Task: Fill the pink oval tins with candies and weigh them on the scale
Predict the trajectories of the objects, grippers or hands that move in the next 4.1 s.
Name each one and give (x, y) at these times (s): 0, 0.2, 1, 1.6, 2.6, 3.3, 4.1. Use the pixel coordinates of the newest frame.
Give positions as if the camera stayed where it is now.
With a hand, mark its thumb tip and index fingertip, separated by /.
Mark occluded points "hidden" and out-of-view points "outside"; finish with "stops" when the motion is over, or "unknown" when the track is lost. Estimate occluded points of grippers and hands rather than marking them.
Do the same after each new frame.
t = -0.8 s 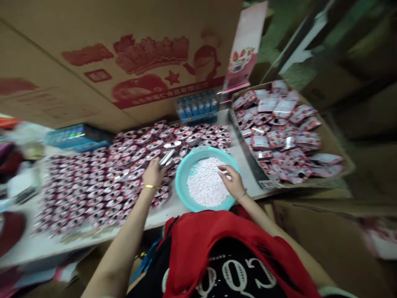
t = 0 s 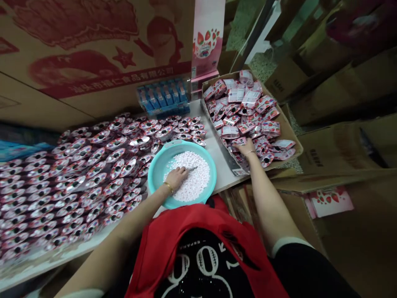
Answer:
small metal scoop: (189, 170) (188, 182) (183, 162) (189, 185) (190, 173) (189, 180) (181, 175)
pink oval tin: (240, 142) (247, 146) (215, 169) (214, 170) (197, 174) (208, 165) (199, 171)
left hand: (183, 175)/(188, 171) (184, 186)/(189, 184) (176, 169)/(180, 167) (182, 191)/(191, 186) (178, 175)/(182, 174) (185, 186)/(190, 186) (169, 177)/(176, 176)
right hand: (233, 144)/(244, 140) (239, 147)/(247, 143) (214, 171)/(218, 165) (212, 173)/(217, 165) (200, 177)/(196, 169) (206, 170)/(210, 163) (203, 175)/(199, 166)

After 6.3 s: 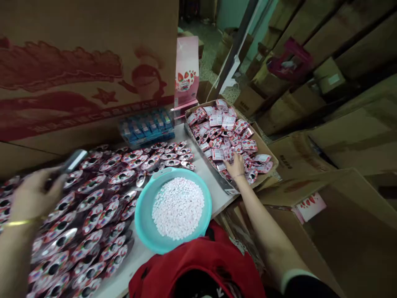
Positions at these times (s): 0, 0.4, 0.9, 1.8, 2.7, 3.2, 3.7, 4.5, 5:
small metal scoop: (71, 163) (176, 189) (182, 219) (185, 212) (182, 205) (183, 217) (182, 210) (173, 215) (177, 217)
pink oval tin: hidden (230, 156) (223, 192) (196, 209) (206, 193) (207, 194) (196, 204) (193, 203) (196, 197)
left hand: (67, 180)/(67, 168) (170, 197)/(174, 192) (176, 229)/(185, 222) (175, 217)/(178, 215) (180, 212)/(181, 211) (179, 229)/(184, 221) (169, 220)/(174, 216) (167, 220)/(169, 216) (176, 224)/(175, 220)
right hand: (224, 159)/(230, 152) (224, 161)/(233, 149) (228, 182)/(221, 181) (197, 214)/(196, 205) (204, 199)/(208, 187) (205, 201)/(210, 190) (199, 207)/(193, 200) (193, 209)/(194, 199) (196, 201)/(197, 194)

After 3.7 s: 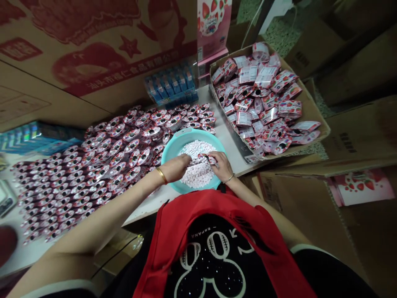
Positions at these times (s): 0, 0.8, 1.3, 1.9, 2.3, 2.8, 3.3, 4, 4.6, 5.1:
small metal scoop: (196, 161) (190, 167) (192, 167) (185, 159) (150, 195) (147, 185) (184, 151) (174, 164) (181, 166) (206, 163)
pink oval tin: (210, 160) (207, 159) (210, 154) (194, 165) (150, 202) (156, 187) hidden hidden hidden hidden
pink oval tin: hidden hidden hidden hidden hidden (286, 136) (265, 154) (220, 195) (230, 162) (230, 158)
left hand: (185, 166)/(189, 165) (185, 169)/(187, 167) (190, 172)/(190, 169) (182, 175)/(180, 161) (154, 203)/(150, 196) (156, 190)/(150, 182) (180, 159)/(179, 156) (180, 175)/(174, 171) (175, 172)/(175, 168) (204, 167)/(206, 165)
right hand: (212, 163)/(207, 156) (207, 163)/(208, 155) (210, 158)/(212, 152) (197, 170)/(192, 162) (185, 173)/(182, 167) (273, 138)/(283, 131) unknown

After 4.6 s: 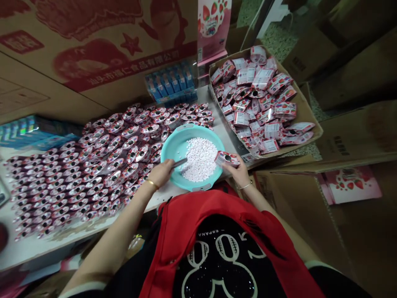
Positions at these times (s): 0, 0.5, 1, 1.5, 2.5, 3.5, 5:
small metal scoop: (179, 163) (204, 162) (199, 159) (201, 156) (196, 166) (194, 148) (187, 159)
pink oval tin: (227, 160) (227, 156) (221, 158) (214, 160) (228, 152) (209, 158) hidden
left hand: (172, 169)/(173, 165) (202, 166)/(204, 163) (193, 163)/(195, 158) (192, 158)/(196, 158) (195, 171)/(200, 164) (193, 158)/(192, 151) (181, 164)/(182, 158)
right hand: (222, 164)/(228, 157) (225, 159)/(231, 154) (221, 163)/(222, 155) (214, 164)/(214, 156) (224, 156)/(230, 149) (208, 162)/(209, 155) (252, 137)/(260, 136)

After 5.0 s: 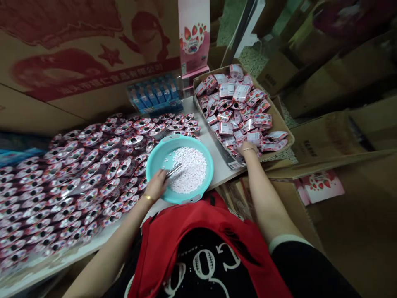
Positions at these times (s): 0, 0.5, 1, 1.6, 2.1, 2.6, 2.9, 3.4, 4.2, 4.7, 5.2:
small metal scoop: (174, 171) (188, 171) (191, 179) (188, 173) (181, 159) (190, 180) (188, 177) (189, 171) (128, 151) (127, 145) (126, 141)
pink oval tin: (239, 149) (210, 168) (215, 165) (197, 172) (206, 163) (209, 161) (210, 162) (196, 172) (120, 166) hidden hidden
left hand: (168, 176)/(170, 170) (183, 177)/(188, 176) (185, 186)/(189, 179) (177, 177)/(181, 174) (174, 164)/(179, 162) (187, 186)/(192, 181) (183, 185)/(185, 177) (178, 176)/(184, 170) (128, 163)/(124, 158) unknown
right hand: (237, 146)/(244, 145) (214, 168)/(214, 163) (214, 169)/(217, 162) (202, 177)/(197, 167) (207, 168)/(208, 160) (207, 166)/(212, 158) (209, 167)/(211, 159) (199, 175)/(194, 167) (180, 173)/(179, 164) (193, 168)/(193, 162) (220, 126)/(230, 120)

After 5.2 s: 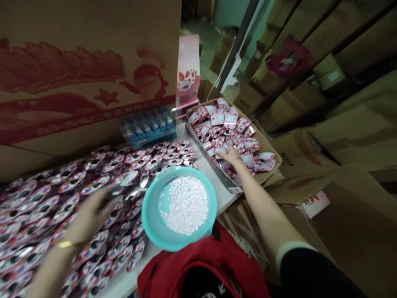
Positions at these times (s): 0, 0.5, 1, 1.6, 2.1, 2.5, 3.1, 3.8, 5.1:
small metal scoop: (124, 182) (190, 192) (196, 211) (193, 204) (182, 188) (190, 206) (190, 211) (198, 204) (190, 210)
pink oval tin: (223, 151) (241, 172) (219, 195) (202, 203) (206, 192) (211, 188) (210, 190) (205, 202) (201, 201)
left hand: (119, 198)/(119, 187) (183, 200)/(189, 193) (188, 225)/(195, 216) (182, 212)/(187, 208) (174, 197)/(178, 190) (186, 215)/(192, 210) (183, 220)/(186, 211) (190, 212)/(191, 209) (181, 219)/(184, 214)
right hand: (218, 153)/(226, 146) (237, 173)/(241, 163) (219, 202)/(221, 191) (205, 207)/(200, 199) (209, 199)/(210, 187) (213, 191)/(215, 182) (211, 196)/(212, 186) (203, 205)/(200, 195) (204, 206)/(201, 196)

